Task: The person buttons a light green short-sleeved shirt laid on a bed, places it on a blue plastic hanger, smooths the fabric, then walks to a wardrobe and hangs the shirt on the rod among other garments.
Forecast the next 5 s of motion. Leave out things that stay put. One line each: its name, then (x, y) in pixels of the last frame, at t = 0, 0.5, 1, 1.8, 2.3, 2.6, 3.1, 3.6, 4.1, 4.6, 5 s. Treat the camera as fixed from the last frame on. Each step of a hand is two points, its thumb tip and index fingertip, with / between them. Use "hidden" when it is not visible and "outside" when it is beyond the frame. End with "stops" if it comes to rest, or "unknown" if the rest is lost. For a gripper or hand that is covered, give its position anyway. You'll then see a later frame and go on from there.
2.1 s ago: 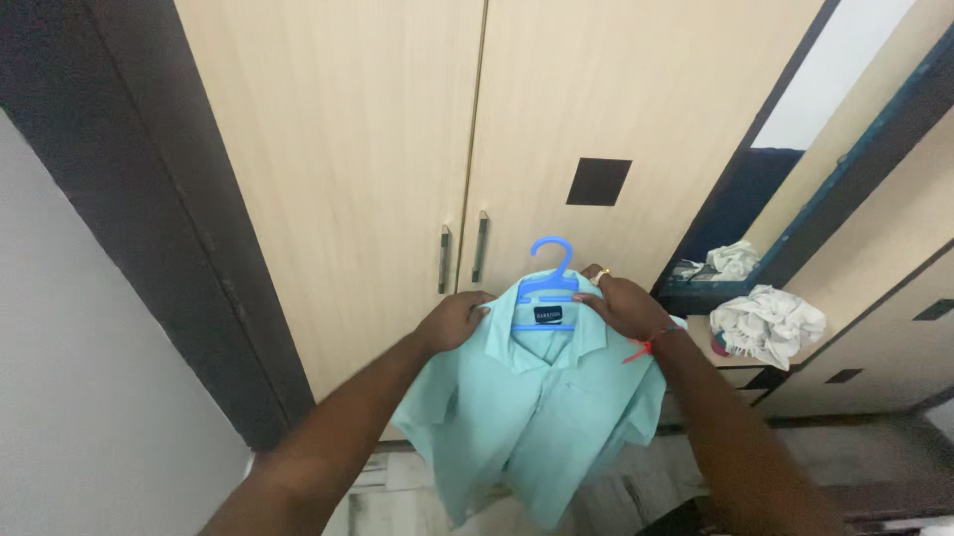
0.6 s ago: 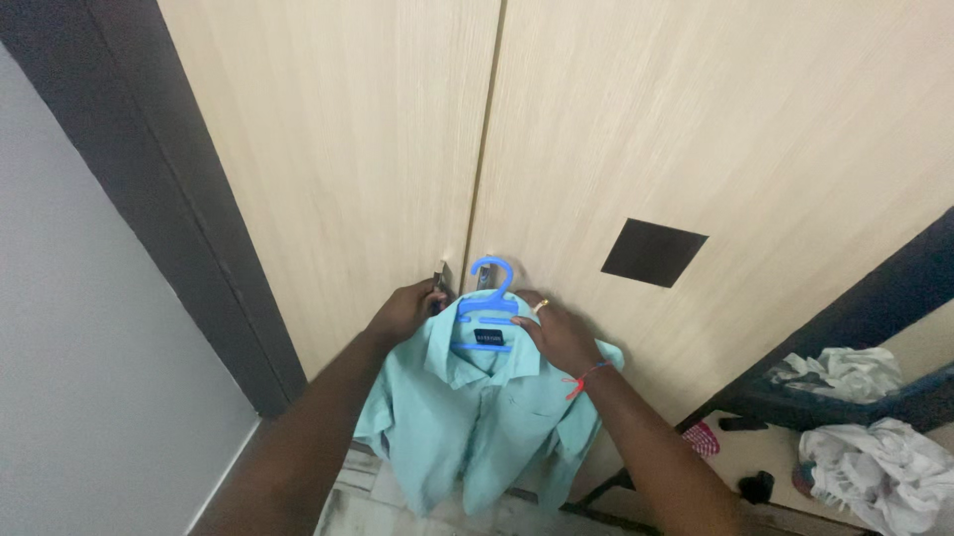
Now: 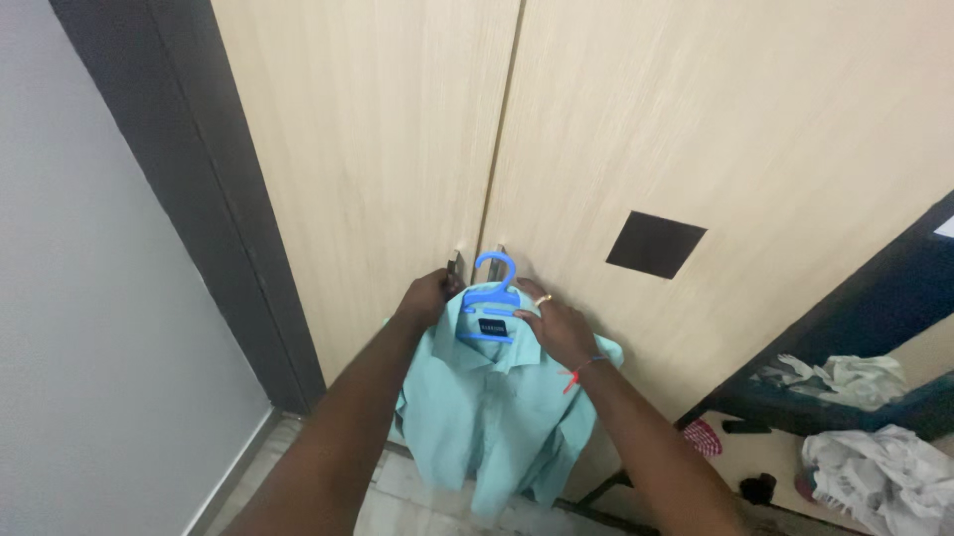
light green shirt: (492, 409) (490, 414) (487, 435) (496, 505) outside outside outside outside outside outside outside
blue plastic hanger: (490, 296) (486, 302) (485, 313) (487, 379) (492, 422) (457, 486) outside outside outside outside outside
plain light wood wardrobe door: (373, 179) (373, 182) (386, 175) (378, 208) (419, 210) (397, 239) (301, 287) (104, 319) outside outside (23, 290)
left hand: (450, 283)/(455, 286) (447, 285)/(452, 289) (448, 312)/(452, 306) (452, 378)/(455, 368) (458, 428)/(462, 416) (421, 499)/(428, 479) outside outside outside outside outside
right hand: (517, 313)/(525, 290) (513, 314)/(521, 297) (510, 327)/(516, 308) (520, 396)/(530, 368) (526, 442)/(545, 418) (496, 509)/(506, 467) outside outside outside outside outside

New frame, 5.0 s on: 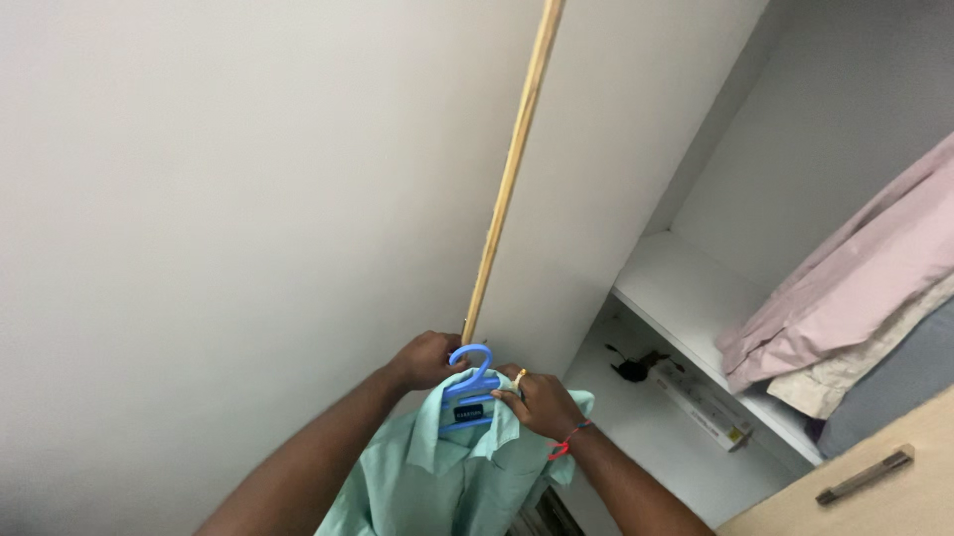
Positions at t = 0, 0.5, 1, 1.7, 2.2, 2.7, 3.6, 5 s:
light green shirt: (452, 476) (444, 438) (396, 398) (395, 403) (450, 395) (533, 428) (646, 428) (679, 412)
blue plastic hanger: (471, 386) (463, 343) (403, 301) (416, 301) (473, 303) (563, 344) (692, 353) (747, 365)
plain light wood wardrobe door: (596, 194) (589, 185) (519, 150) (464, 151) (550, 202) stops
wardrobe door with dark squares: (879, 484) (879, 484) (879, 484) (879, 484) (879, 484) (879, 484) (879, 484) outside
left hand: (466, 365)/(458, 357) (439, 323)/(431, 316) (374, 294)/(367, 288) (325, 303)/(320, 304) (392, 335)/(386, 342) (491, 374)/(476, 369) (663, 370)/(688, 336) (736, 369)/(739, 362)
right hand: (492, 393)/(495, 376) (484, 354)/(490, 339) (426, 310)/(433, 296) (437, 312)/(444, 299) (491, 312)/(500, 303) (579, 354)/(588, 343) (707, 373)/(724, 382) (792, 403)/(807, 405)

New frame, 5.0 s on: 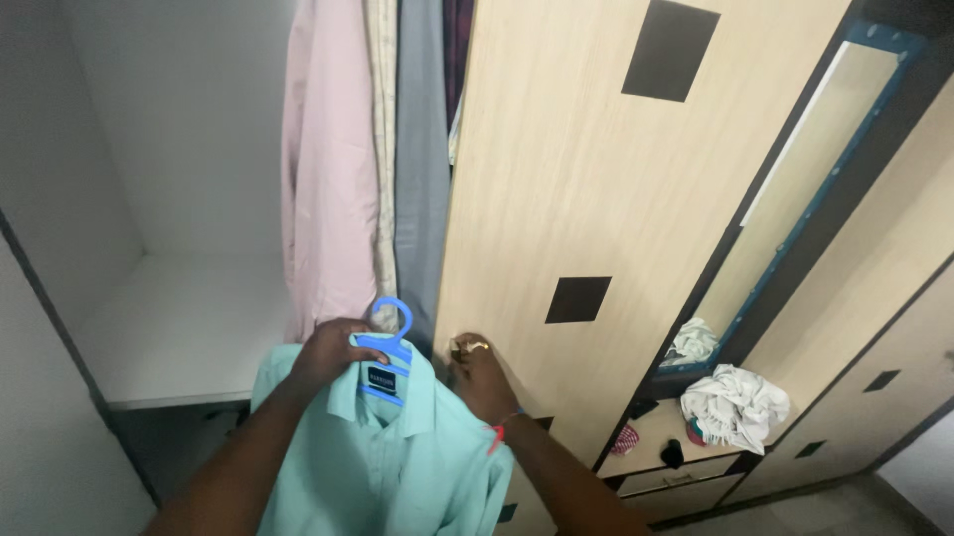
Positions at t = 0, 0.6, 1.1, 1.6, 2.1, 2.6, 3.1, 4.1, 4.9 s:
light green shirt: (380, 462) (388, 463) (380, 499) (390, 517) outside outside outside outside outside
blue plastic hanger: (386, 347) (407, 361) (404, 380) (406, 390) (447, 450) (482, 500) outside outside (674, 510)
wardrobe door with dark squares: (604, 223) (605, 231) (461, 277) (530, 288) (584, 457) outside (790, 508) (839, 447) (802, 365)
left hand: (384, 363)/(377, 348) (402, 375)/(399, 363) (401, 387)/(407, 375) (406, 405)/(406, 399) (437, 453)/(439, 435) (479, 517)/(478, 499) outside outside/(658, 532) (669, 531)/(675, 511)
right hand: (448, 356)/(455, 343) (437, 364)/(442, 370) (436, 380)/(444, 390) (445, 391)/(455, 394) (475, 439)/(476, 430) (527, 483)/(526, 478) (631, 515)/(633, 515) (681, 525)/(683, 512) (707, 500)/(711, 505)

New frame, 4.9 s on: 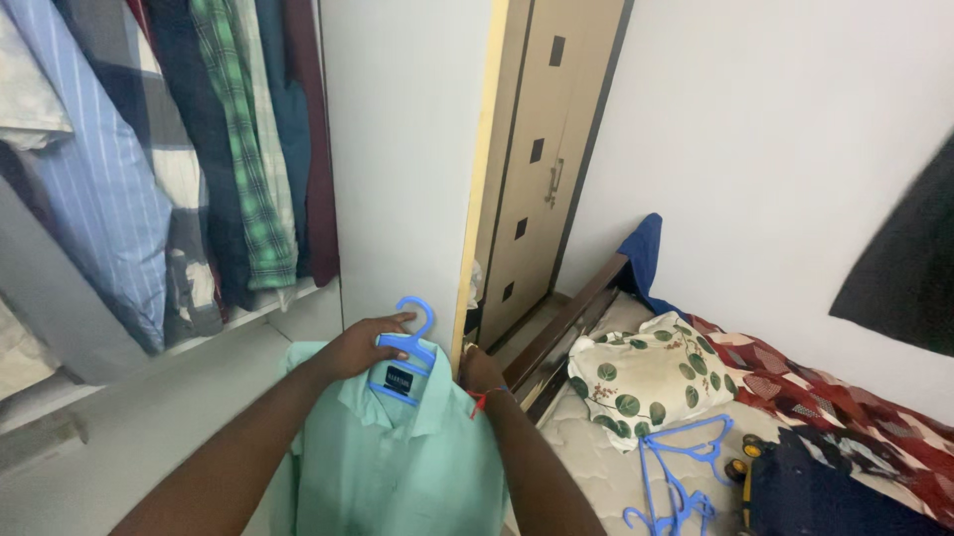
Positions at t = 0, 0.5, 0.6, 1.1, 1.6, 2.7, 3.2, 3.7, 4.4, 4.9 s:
light green shirt: (395, 454) (392, 455) (386, 459) (324, 449) (106, 373) outside outside outside outside outside
blue plastic hanger: (405, 345) (398, 347) (383, 347) (272, 307) (25, 190) outside outside outside outside outside
left hand: (404, 360)/(408, 347) (395, 359)/(400, 344) (382, 359)/(387, 345) (279, 320)/(281, 308) (49, 210)/(45, 178) outside outside outside outside outside
right hand: (456, 353)/(464, 358) (454, 375)/(465, 378) (456, 372)/(468, 392) (395, 366)/(384, 346) (205, 272)/(197, 258) outside outside outside outside outside

